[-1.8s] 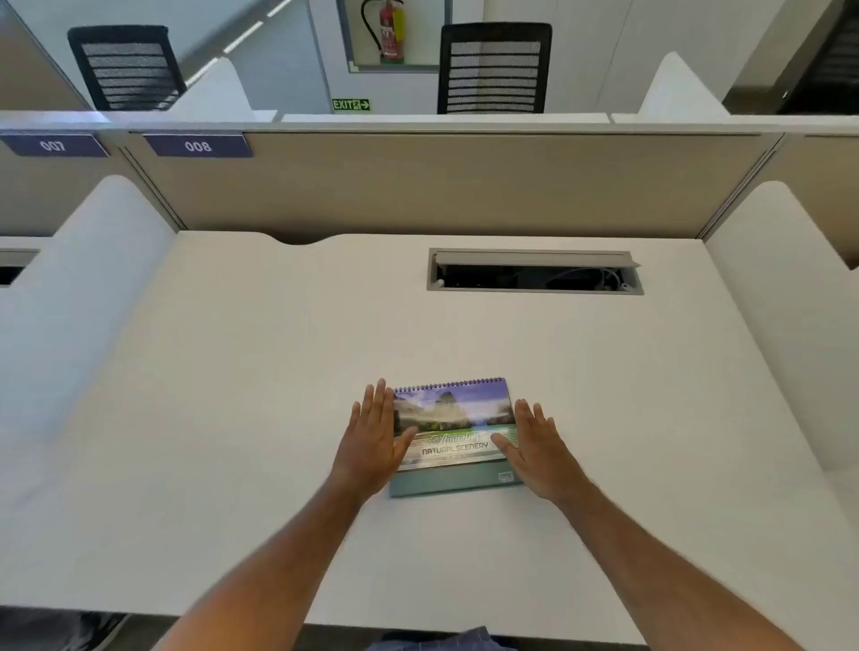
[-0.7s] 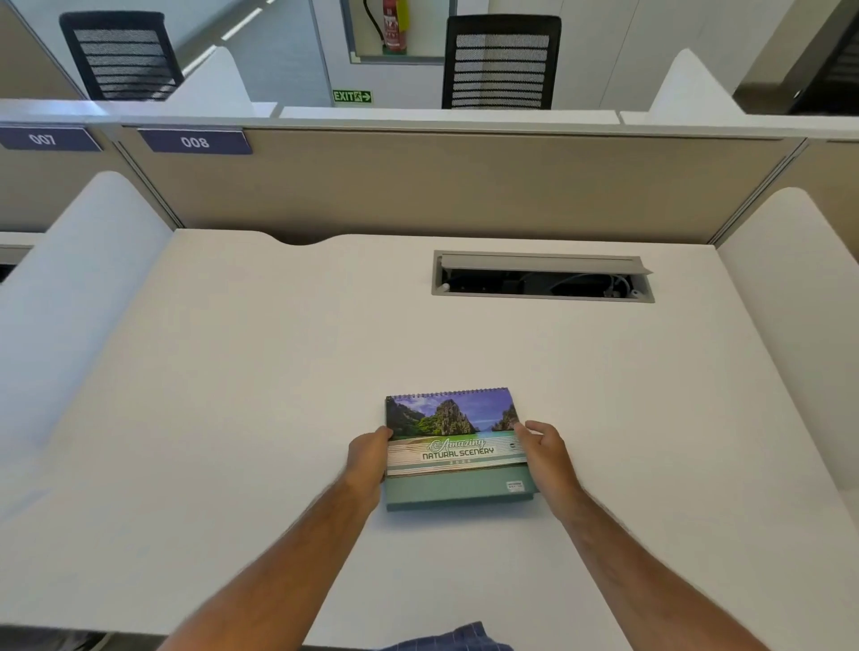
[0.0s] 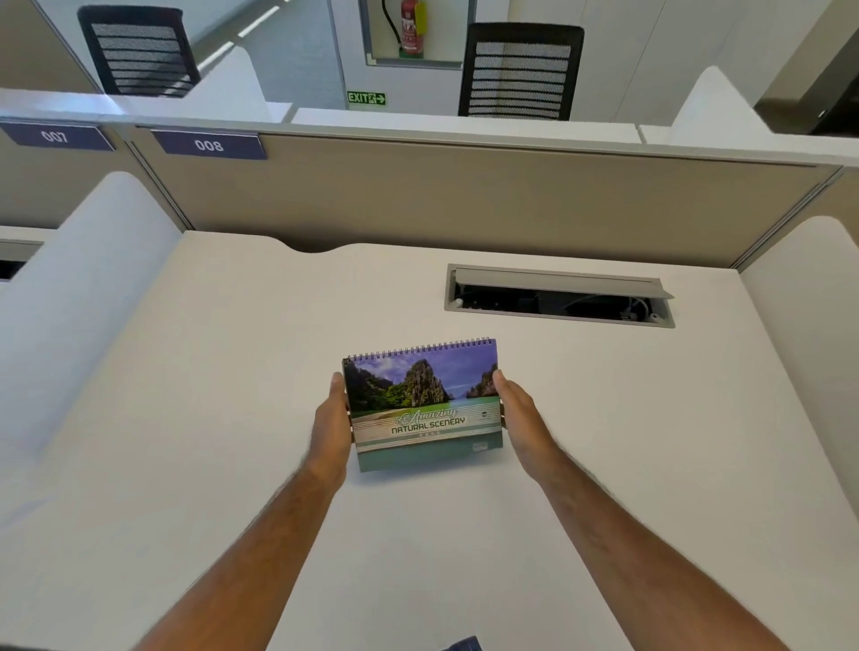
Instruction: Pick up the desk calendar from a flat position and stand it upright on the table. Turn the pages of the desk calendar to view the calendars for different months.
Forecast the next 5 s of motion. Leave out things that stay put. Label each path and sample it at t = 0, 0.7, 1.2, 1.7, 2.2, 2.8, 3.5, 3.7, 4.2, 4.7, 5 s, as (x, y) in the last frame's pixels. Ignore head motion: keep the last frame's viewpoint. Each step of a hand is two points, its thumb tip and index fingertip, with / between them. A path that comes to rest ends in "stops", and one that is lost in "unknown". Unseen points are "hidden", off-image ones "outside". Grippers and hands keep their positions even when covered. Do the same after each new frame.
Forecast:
spiral-bound desk calendar: (424, 404) (393, 323) (380, 299) stops
left hand: (336, 378)/(374, 389) (312, 308)/(348, 310) (305, 289)/(341, 290) (326, 326)/(328, 323) (340, 340)/(333, 340) (335, 340)/(331, 349) (302, 297)/(319, 292) (285, 265)/(313, 265) (299, 267)/(307, 268) (333, 325)/(325, 317) (339, 334)/(325, 332)
right hand: (494, 374)/(474, 388) (463, 281)/(437, 287) (442, 256)/(438, 265) (446, 261)/(421, 267) (451, 264)/(423, 276) (457, 258)/(425, 277) (461, 262)/(430, 280) (458, 262)/(430, 278) (456, 262)/(429, 279) (447, 269)/(425, 279) (444, 270)/(422, 280)

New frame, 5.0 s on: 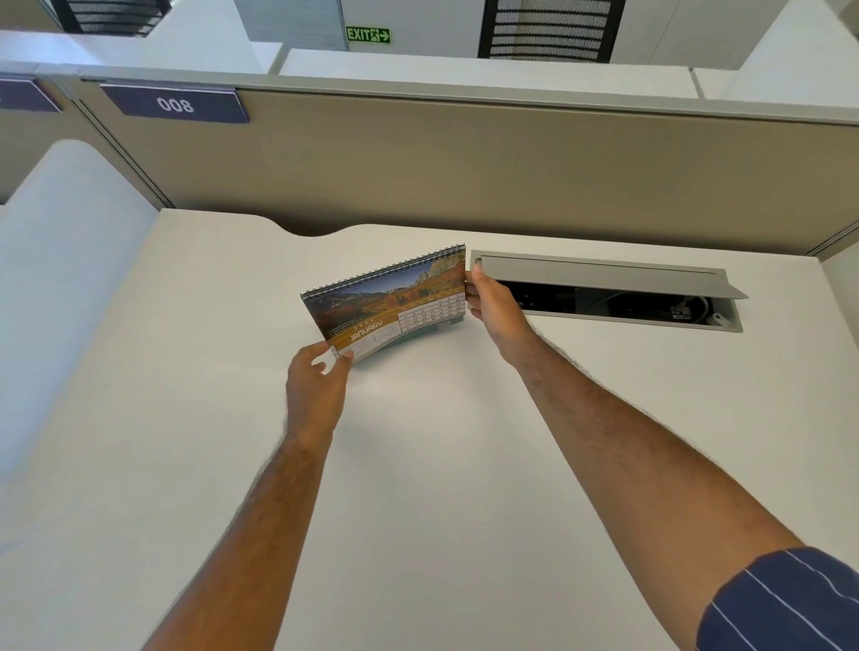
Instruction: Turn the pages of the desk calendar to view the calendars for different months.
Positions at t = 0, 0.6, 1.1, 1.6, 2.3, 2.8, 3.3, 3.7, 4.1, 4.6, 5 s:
left hand: (345, 350)/(329, 345) (337, 349)/(332, 359) (339, 352)/(335, 343) (267, 297)/(318, 296) (274, 297)/(305, 297) (337, 351)/(322, 329) (342, 344)/(343, 354) (330, 339)/(349, 338) (261, 305)/(330, 301) (250, 295)/(307, 286) (266, 295)/(302, 286)
right hand: (473, 269)/(446, 282) (480, 268)/(447, 284) (482, 265)/(447, 283) (492, 262)/(447, 272) (483, 264)/(444, 279) (482, 266)/(445, 279) (483, 268)/(447, 280) (489, 265)/(449, 281) stops

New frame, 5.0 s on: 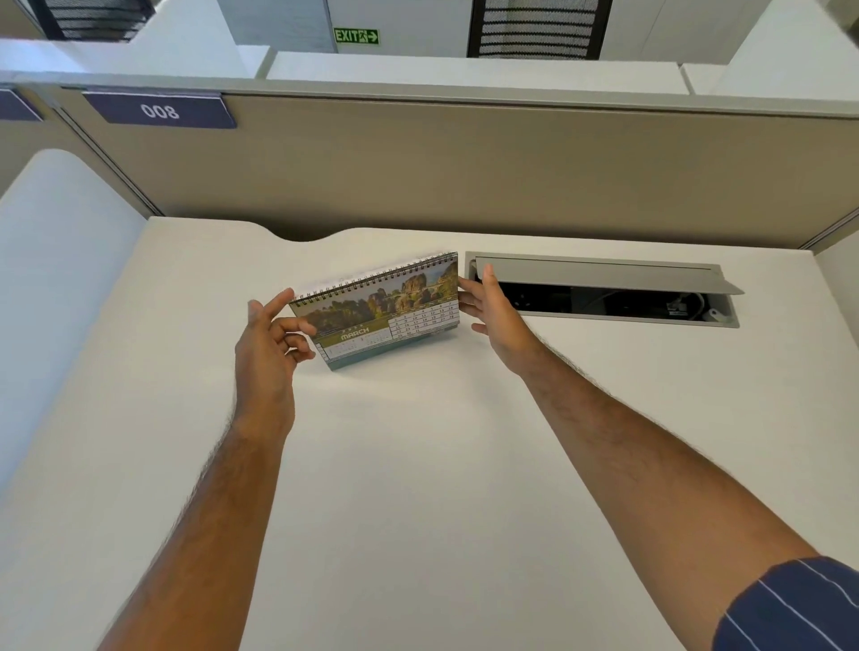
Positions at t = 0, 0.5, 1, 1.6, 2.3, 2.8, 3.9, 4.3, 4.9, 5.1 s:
left hand: (258, 304)/(295, 294) (335, 355)/(319, 336) (322, 351)/(332, 354) (256, 330)/(322, 331) (250, 295)/(307, 290) (306, 333)/(297, 324) (322, 366)/(322, 374) (317, 372)/(328, 374) (268, 294)/(291, 285) (270, 293)/(286, 282)

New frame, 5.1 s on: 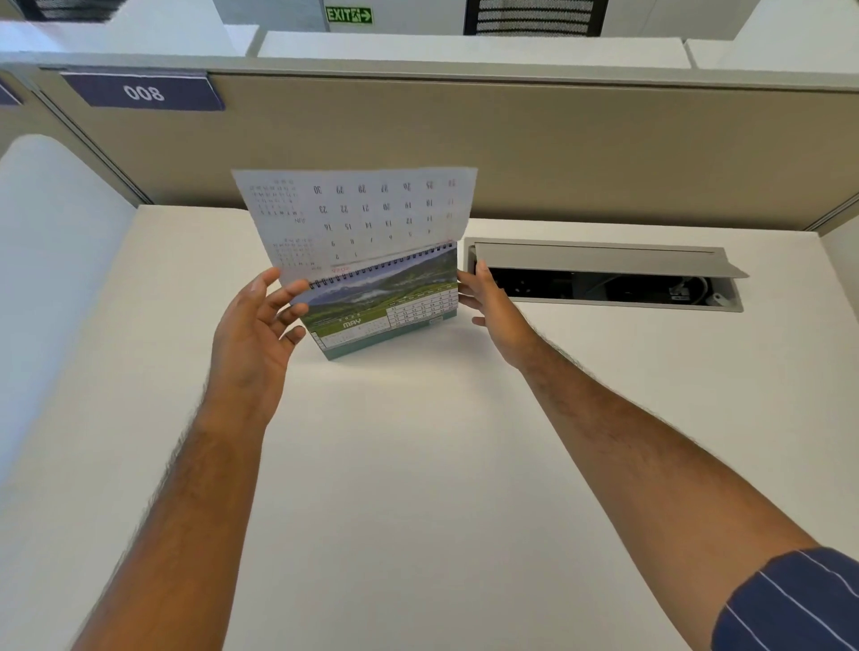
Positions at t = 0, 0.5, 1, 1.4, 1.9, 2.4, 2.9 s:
left hand: (263, 282)/(279, 271) (265, 297)/(270, 289) (329, 345)/(318, 338) (322, 344)/(329, 354) (268, 320)/(323, 320) (230, 276)/(295, 269) (249, 287)/(290, 282)

